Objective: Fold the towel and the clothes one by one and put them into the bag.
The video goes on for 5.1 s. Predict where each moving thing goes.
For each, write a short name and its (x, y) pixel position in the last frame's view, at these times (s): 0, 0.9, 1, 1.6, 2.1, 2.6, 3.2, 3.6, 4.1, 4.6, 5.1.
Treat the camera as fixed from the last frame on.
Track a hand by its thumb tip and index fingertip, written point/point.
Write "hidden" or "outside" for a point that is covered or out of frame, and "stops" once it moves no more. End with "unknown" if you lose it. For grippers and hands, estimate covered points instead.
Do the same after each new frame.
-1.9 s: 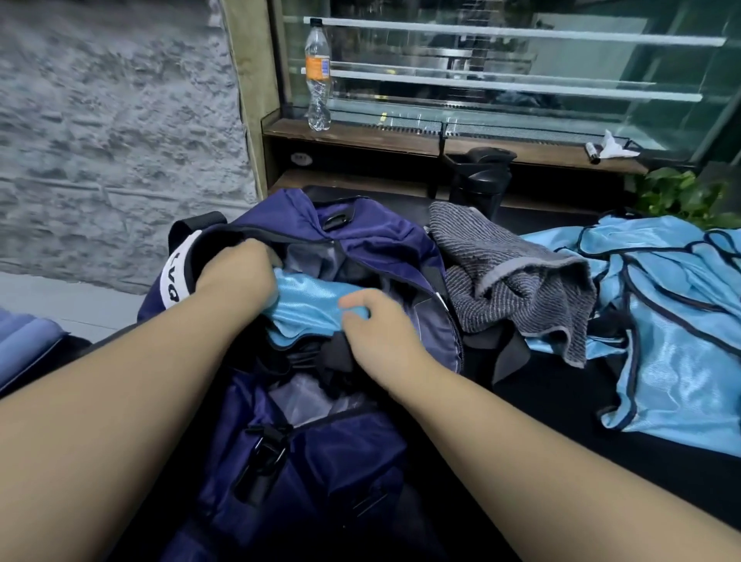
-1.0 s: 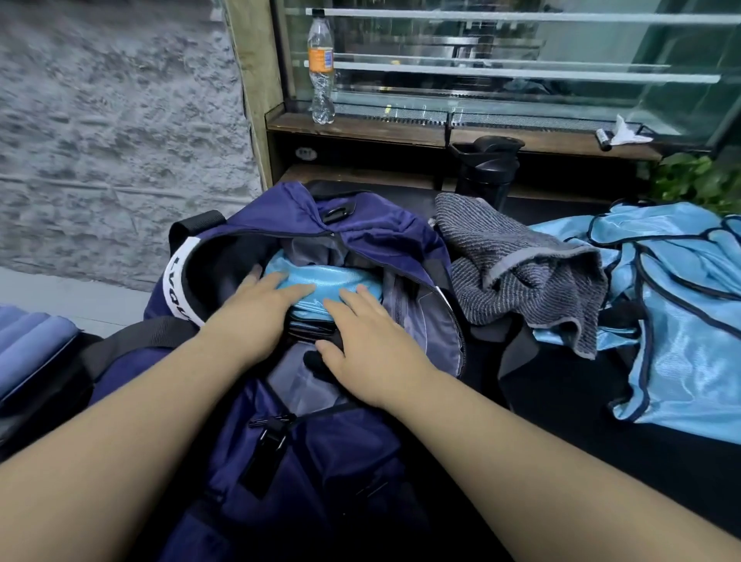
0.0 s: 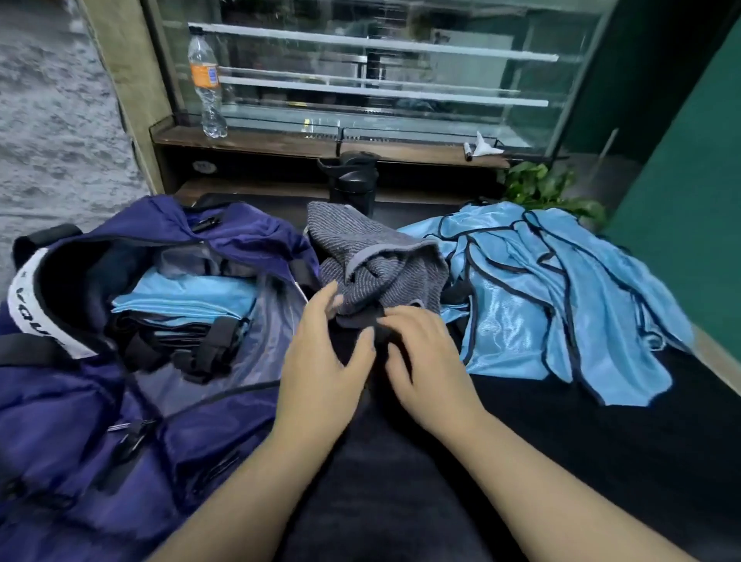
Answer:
light blue sports vest with black trim: (602, 301) (645, 294) (658, 318) hidden hidden outside outside outside outside outside outside
left hand: (370, 324)/(340, 282) (389, 387)/(367, 348) (392, 392)/(371, 350) (522, 520)/(534, 456) (438, 522)/(436, 550) (399, 541)/outside outside outside/(458, 516) (511, 547)/(484, 482) (429, 556)/(444, 507) outside/(452, 543)
right hand: (393, 346)/(380, 321) (608, 368)/(605, 385) (592, 384)/(589, 387) (541, 465)/(578, 535) (570, 543)/outside (620, 555)/(619, 480) outside (588, 537)/(563, 514) (561, 478)/(559, 491) (496, 560)/outside (488, 439)/(488, 382)

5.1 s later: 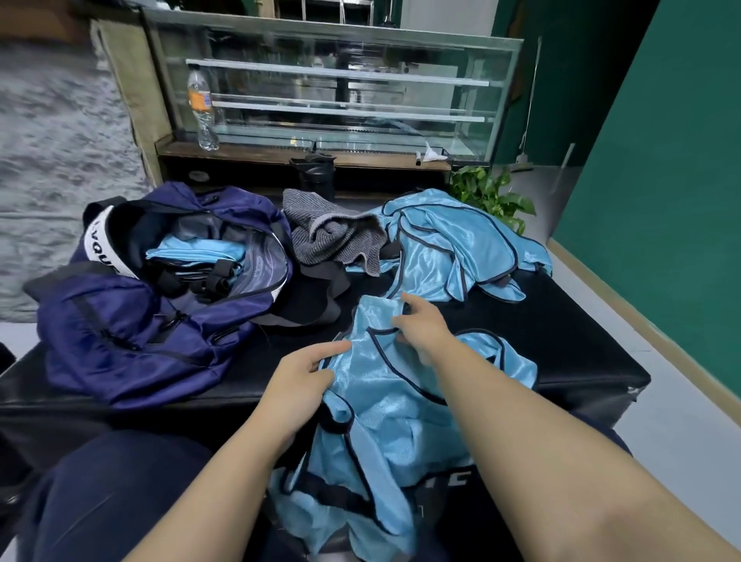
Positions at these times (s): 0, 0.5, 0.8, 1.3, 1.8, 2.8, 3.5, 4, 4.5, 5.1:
light blue sports vest with black trim: (382, 417) (376, 403) (381, 385) (370, 391) (368, 439) (314, 470) (379, 427) (408, 437) (316, 361) (350, 458)
left hand: (326, 386)/(355, 349) (358, 307)/(327, 265) (342, 190)/(316, 77) (313, 105)/(331, 110) outside/(318, 104) (341, 178)/(250, 147) (284, 205)/(219, 175) (391, 305)/(407, 307) (267, 274)/(279, 271) (424, 345)/(409, 280)
right hand: (393, 320)/(398, 293) (393, 252)/(388, 215) (394, 196)/(393, 133) (415, 132)/(400, 119) (366, 188)/(410, 177) (350, 278)/(347, 283) (454, 297)/(507, 304) (391, 301)/(414, 294) (466, 298)/(472, 303) (381, 331)/(373, 332)

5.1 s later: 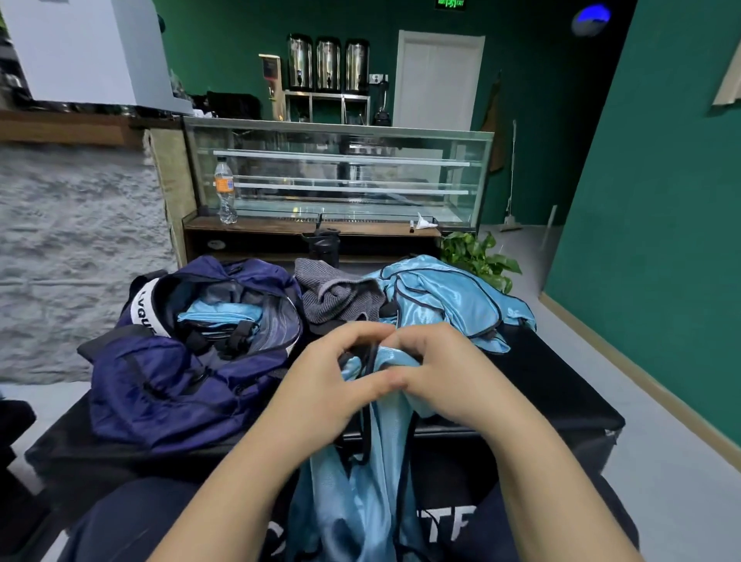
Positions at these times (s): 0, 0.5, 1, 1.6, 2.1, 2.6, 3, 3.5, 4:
light blue sports vest with black trim: (359, 469) (350, 460) (367, 461) (348, 482) (320, 475) (359, 463) (372, 458) (379, 460) (370, 466)
left hand: (409, 381)/(399, 336) (346, 333)/(354, 333) (333, 315)/(350, 335) (329, 307)/(356, 335) (300, 294)/(335, 300) (349, 356)/(352, 349) (352, 346)/(335, 346) (370, 379)/(374, 357) (374, 363)/(365, 366)
right hand: (380, 374)/(374, 374) (395, 367)/(400, 355) (421, 327)/(413, 323) (347, 375)/(334, 370) (337, 380)/(317, 380) (391, 333)/(379, 338) (401, 330)/(383, 337) (426, 326)/(408, 313) (374, 350)/(360, 345)

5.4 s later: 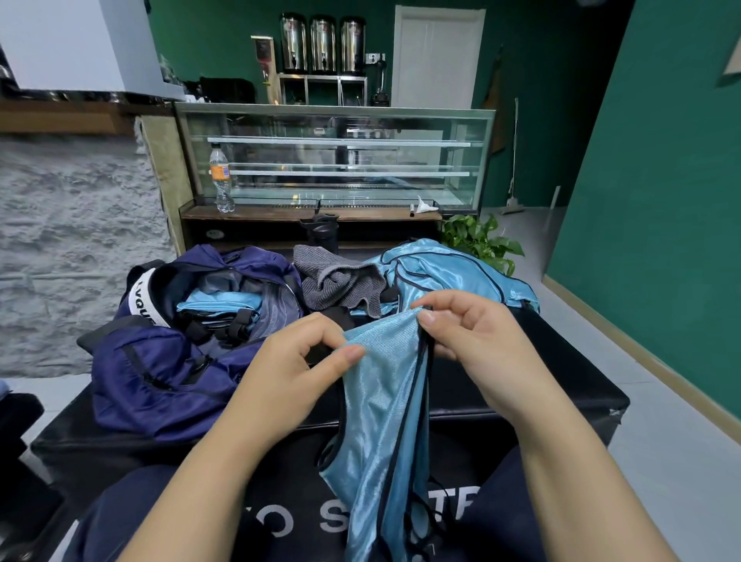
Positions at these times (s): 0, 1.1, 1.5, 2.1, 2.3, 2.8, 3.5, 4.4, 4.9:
light blue sports vest with black trim: (380, 440) (384, 462) (394, 431) (398, 374) (384, 371) (393, 371) (388, 346) (371, 350) (361, 362)
left hand: (363, 344)/(350, 358) (377, 358)/(373, 361) (380, 286)/(367, 298) (360, 358)/(329, 346) (351, 294)/(307, 292) (355, 260)/(345, 269) (309, 294)/(304, 282) (324, 316)/(333, 308) (321, 330)/(332, 322)
right hand: (414, 314)/(406, 309) (369, 349)/(369, 361) (379, 277)/(388, 278) (482, 167)/(474, 174) (506, 76)/(495, 87) (504, 51)/(495, 66) (433, 141)/(430, 151) (403, 237)/(404, 245) (389, 259)/(391, 263)

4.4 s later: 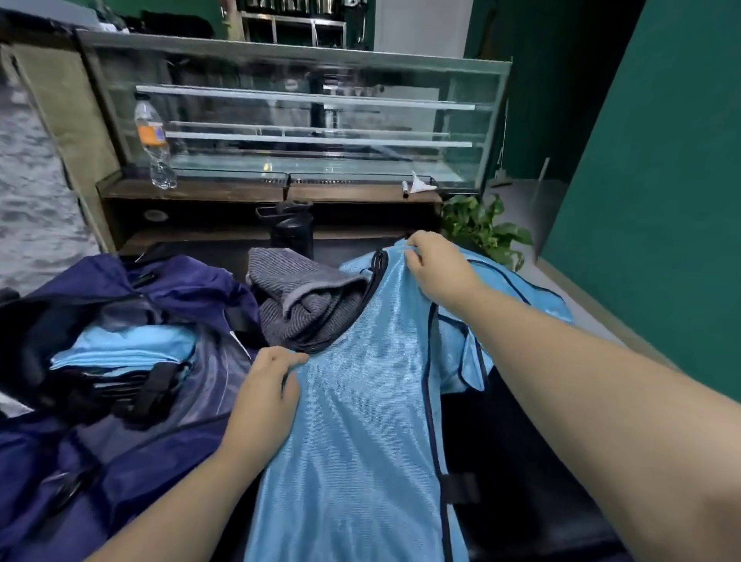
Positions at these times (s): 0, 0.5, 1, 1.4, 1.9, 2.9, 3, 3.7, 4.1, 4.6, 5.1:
light blue sports vest with black trim: (365, 429) (349, 450) (345, 483) (345, 481) (349, 485) (419, 455) (421, 451) (431, 506) (432, 508) (438, 512) (433, 508)
left hand: (291, 372)/(304, 357) (287, 388)/(304, 372) (290, 380)/(297, 364) (290, 382)/(297, 366) (306, 383)/(304, 362) (350, 315)/(357, 325) (344, 308)/(355, 321) (341, 458)/(356, 466) (472, 505)/(494, 453) (480, 469)/(502, 439) (436, 438)/(439, 403)
right hand: (410, 248)/(412, 261) (391, 286)/(394, 291) (367, 463)/(361, 452) (384, 388)/(406, 383) (404, 406)/(425, 412) (472, 333)/(497, 341) (472, 326)/(482, 341) (513, 464)/(491, 426) (512, 503)/(523, 485) (524, 456)/(516, 450) (458, 428)/(482, 432)

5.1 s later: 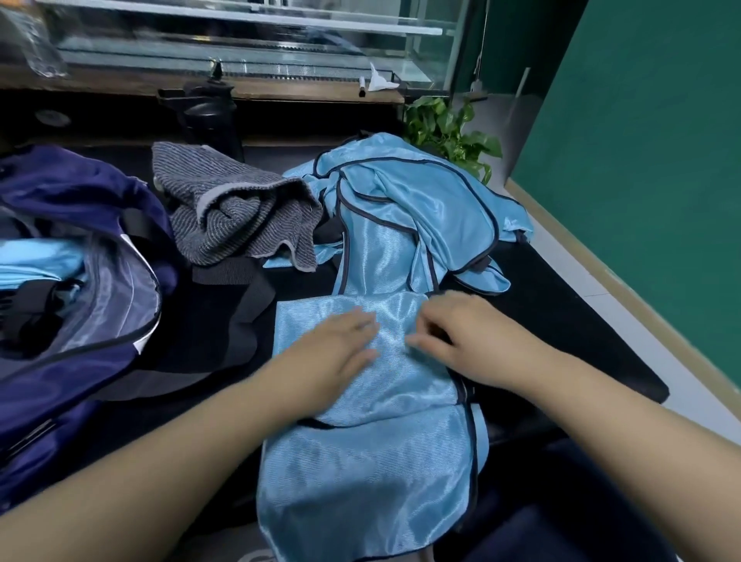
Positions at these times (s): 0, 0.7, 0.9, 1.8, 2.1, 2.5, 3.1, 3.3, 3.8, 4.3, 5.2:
light blue sports vest with black trim: (370, 417) (370, 412) (370, 412) (367, 405) (364, 419) (363, 421) (366, 377) (367, 379) (371, 396) (374, 385) (375, 377)
left hand: (377, 349)/(384, 315) (303, 295)/(295, 303) (304, 318)/(291, 310) (252, 354)/(271, 345) (256, 478)/(277, 473) (289, 398)/(308, 391) (300, 364)/(307, 351) (297, 417)/(303, 400) (279, 489)/(326, 420) (304, 510)/(343, 400) (317, 361)/(305, 372)
right hand: (399, 337)/(425, 340) (411, 314)/(422, 303) (417, 323)/(427, 301) (464, 364)/(463, 331) (467, 456)/(455, 419) (424, 477)/(427, 433) (462, 367)/(435, 366) (453, 350)/(422, 341) (461, 466)/(420, 415) (446, 421)/(427, 402) (432, 342)/(450, 382)

